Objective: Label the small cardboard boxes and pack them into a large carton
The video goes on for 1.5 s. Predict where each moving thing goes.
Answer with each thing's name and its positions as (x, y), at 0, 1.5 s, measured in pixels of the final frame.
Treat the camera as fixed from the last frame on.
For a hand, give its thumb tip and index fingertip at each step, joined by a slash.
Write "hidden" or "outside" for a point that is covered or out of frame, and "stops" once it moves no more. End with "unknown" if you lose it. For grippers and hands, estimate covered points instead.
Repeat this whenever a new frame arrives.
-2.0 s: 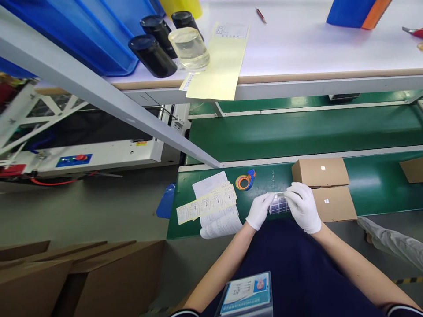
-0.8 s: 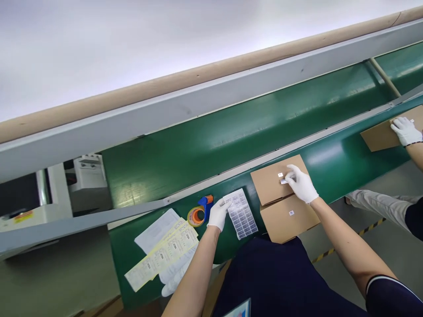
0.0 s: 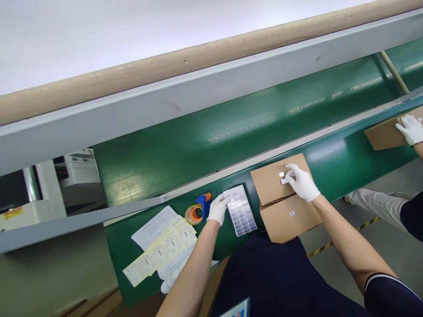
left hand: (233, 197)/(231, 193) (251, 226)/(243, 212)
right hand: (289, 177)/(285, 168) (301, 219)/(301, 224)

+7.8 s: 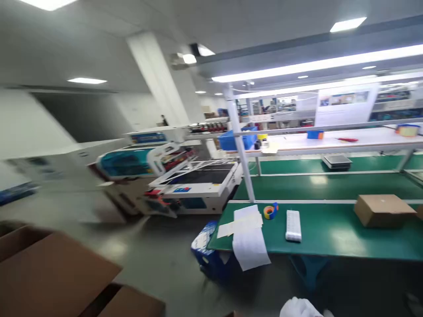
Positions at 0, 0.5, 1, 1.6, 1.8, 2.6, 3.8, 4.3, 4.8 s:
silver label sheet: (293, 225) (293, 225) (293, 225) (293, 225) (293, 225) (298, 208) (301, 209) (299, 208) (299, 206)
small cardboard box: (383, 210) (383, 210) (358, 207) (331, 204) (323, 202) (323, 197) stops

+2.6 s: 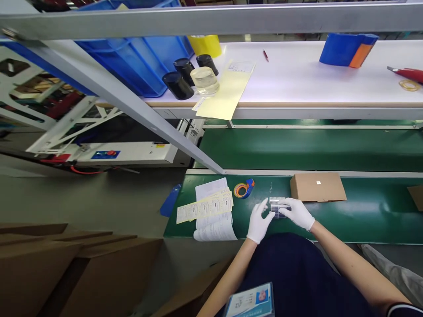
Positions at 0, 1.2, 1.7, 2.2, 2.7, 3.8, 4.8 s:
silver label sheet: (279, 207) (283, 215) (281, 213) (281, 211) (278, 201) (273, 202) (278, 203)
small cardboard box: (416, 195) (416, 195) (416, 195) (416, 195) (416, 195) (416, 195) (350, 187)
small white label: hidden hidden hidden (285, 190) (327, 189) (317, 181) (320, 186)
left hand: (274, 212)/(268, 197) (280, 209)/(279, 209) (278, 204)/(278, 206) (279, 204)/(280, 205) (272, 186)/(271, 186) (265, 185)/(264, 184) (301, 213)/(295, 206)
right hand: (280, 209)/(275, 205) (288, 209)/(289, 209) (294, 205)/(289, 205) (289, 203)/(284, 190) (332, 187)/(331, 180) (320, 183)/(319, 174) (368, 172)/(370, 164)

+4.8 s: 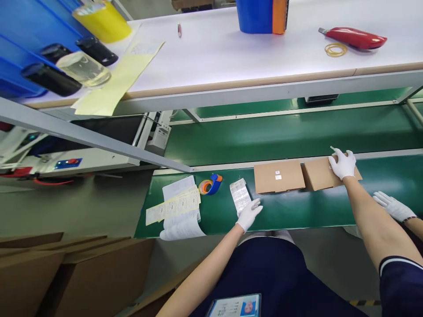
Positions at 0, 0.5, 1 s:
small cardboard box: (327, 173) (319, 219) (276, 217)
left hand: (263, 206)/(260, 199) (288, 230)/(286, 216) (266, 202)/(260, 192)
right hand: (331, 157)/(335, 148) (329, 198)/(349, 191) (295, 199)/(307, 188)

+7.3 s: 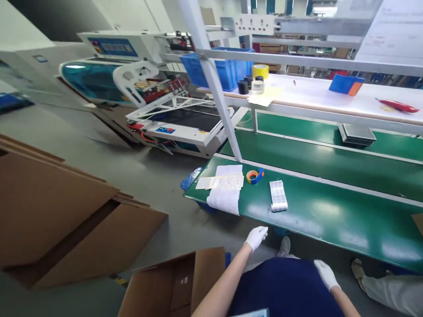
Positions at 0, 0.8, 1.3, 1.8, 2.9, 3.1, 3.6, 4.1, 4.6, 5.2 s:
silver label sheet: (278, 195) (278, 193) (283, 195) (291, 192) (290, 194) (289, 194) (289, 196) (288, 195) (286, 197) (278, 194)
small cardboard box: (418, 223) (418, 223) (418, 223) (418, 223) (418, 223) (418, 223) (418, 223) (418, 223) (418, 223) (383, 203)
left hand: (269, 228)/(269, 234) (277, 179)/(273, 179) (282, 187)/(282, 186) (292, 192)/(291, 189) (289, 184)/(288, 182) (290, 186)/(290, 185) (292, 187)/(291, 188) (290, 183)/(289, 185) (290, 182)/(288, 185) (277, 182)/(267, 177)
right hand: (314, 260)/(314, 263) (316, 227)/(313, 230) (308, 194)/(306, 200) (297, 187)/(296, 187) (295, 187)/(297, 181) (295, 187)/(296, 181) (295, 186)/(296, 181) (299, 185)/(300, 179) (301, 184)/(297, 177) (400, 194)/(400, 192)

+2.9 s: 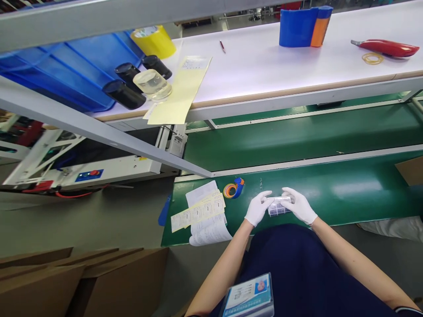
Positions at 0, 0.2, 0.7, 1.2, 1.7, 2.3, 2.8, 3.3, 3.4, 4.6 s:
silver label sheet: (279, 205) (278, 206) (278, 206) (277, 205) (276, 205) (267, 200) stops
small cardboard box: (411, 171) (411, 171) (411, 171) (411, 171) (411, 171) (375, 173) (341, 178) (314, 186) stops
small white label: hidden hidden hidden hidden hidden hidden hidden hidden (327, 184) (317, 187)
left hand: (273, 200)/(272, 193) (276, 203)/(275, 197) (277, 204)/(278, 202) (274, 199)/(274, 199) (273, 194)/(273, 195) (260, 190)/(248, 186) (303, 197)/(293, 188) (303, 196)/(295, 187) (303, 196)/(295, 188) (301, 197)/(292, 188)
right hand: (281, 202)/(281, 190) (281, 202)/(280, 191) (281, 201)/(281, 191) (285, 197)/(285, 188) (286, 197)/(279, 190) (392, 163)/(391, 159) (357, 171)/(371, 161) (334, 183)/(330, 175) (332, 182)/(328, 174) (319, 185)/(322, 171)

